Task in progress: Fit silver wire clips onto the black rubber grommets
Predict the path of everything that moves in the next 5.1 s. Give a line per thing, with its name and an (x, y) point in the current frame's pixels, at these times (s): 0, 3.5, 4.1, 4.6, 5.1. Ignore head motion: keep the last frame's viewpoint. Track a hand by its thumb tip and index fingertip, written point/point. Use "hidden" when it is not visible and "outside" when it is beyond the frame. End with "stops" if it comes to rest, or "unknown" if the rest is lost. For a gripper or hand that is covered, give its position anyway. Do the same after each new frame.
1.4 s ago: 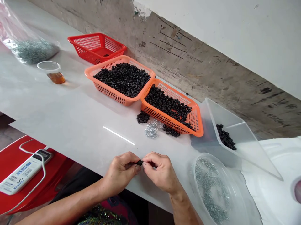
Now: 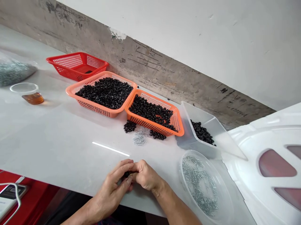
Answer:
left hand: (130, 176)/(137, 167) (128, 179)/(133, 172) (128, 180)/(134, 172) (129, 181)/(135, 176) (130, 180)/(135, 175)

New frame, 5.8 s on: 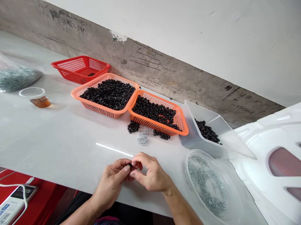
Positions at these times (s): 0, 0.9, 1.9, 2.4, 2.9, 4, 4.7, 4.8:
silver wire clip: hidden (152, 139) (134, 167) hidden hidden hidden hidden hidden
small black insert: hidden hidden hidden hidden hidden (133, 150) (135, 164) (135, 163)
right hand: (136, 170)/(133, 165) (154, 141)/(151, 138) (137, 167)/(137, 170) (134, 169)/(138, 168) (144, 148)/(144, 151) (134, 150)/(130, 148) (137, 162)/(135, 162) (137, 163)/(137, 162)

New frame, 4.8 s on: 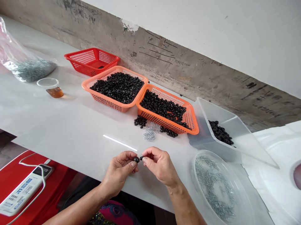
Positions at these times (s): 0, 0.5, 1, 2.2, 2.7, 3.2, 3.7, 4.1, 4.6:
black rubber grommet: (136, 159) (136, 159) (138, 164) (139, 169) (139, 167) (140, 166) hidden hidden hidden
left hand: (137, 162)/(137, 156) (137, 161)/(136, 157) (137, 166)/(139, 165) (138, 167)/(142, 171) (142, 170)/(150, 157) (142, 169)/(149, 159) (138, 167)/(139, 157) (140, 170)/(142, 162) (139, 170)/(142, 164)
right hand: (143, 158)/(143, 157) (144, 161)/(139, 164) (145, 164)/(143, 168) (139, 169)/(132, 168) (139, 171)/(131, 172) (141, 171)/(129, 172) (228, 128)/(232, 116) (180, 140)/(178, 141) (176, 140)/(174, 138)

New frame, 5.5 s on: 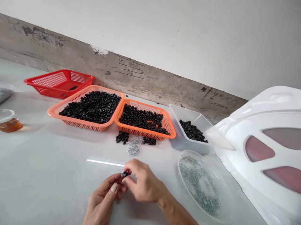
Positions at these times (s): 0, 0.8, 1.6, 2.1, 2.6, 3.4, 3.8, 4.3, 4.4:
black rubber grommet: (125, 174) (118, 182) (119, 182) (119, 181) (120, 184) stops
silver wire clip: hidden hidden (137, 155) (123, 175) hidden hidden hidden hidden hidden
small black insert: hidden hidden hidden hidden hidden hidden hidden (127, 155) (126, 162)
right hand: (129, 176)/(126, 172) (142, 155)/(138, 154) (141, 156)/(138, 158) (130, 171)/(128, 176) (126, 183)/(124, 186) (128, 143)/(126, 146) (125, 143)/(122, 146) (129, 157)/(128, 158) (129, 164)/(128, 162)

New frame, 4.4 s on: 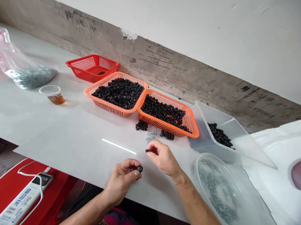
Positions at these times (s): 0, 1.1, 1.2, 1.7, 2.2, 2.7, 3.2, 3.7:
small black insert: (147, 151) (143, 165) (143, 167) (143, 167) hidden hidden hidden hidden
left hand: (141, 173)/(141, 167) (140, 168)/(141, 163) (140, 168)/(141, 163) (141, 170)/(142, 165) (141, 174)/(145, 172) (139, 174)/(143, 173) (138, 175)/(143, 173) (140, 174)/(146, 173)
right hand: (149, 153)/(148, 152) (146, 165)/(144, 168) (146, 166)/(143, 169) (148, 167)/(142, 168) (149, 170)/(147, 177) (148, 173)/(146, 180) (147, 172)/(146, 177) (144, 178)/(136, 175)

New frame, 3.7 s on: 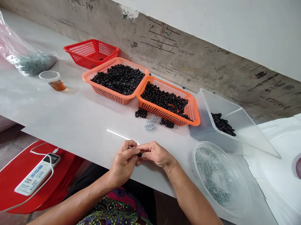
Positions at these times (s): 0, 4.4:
right hand: (141, 158)/(134, 155) (145, 144)/(145, 141)

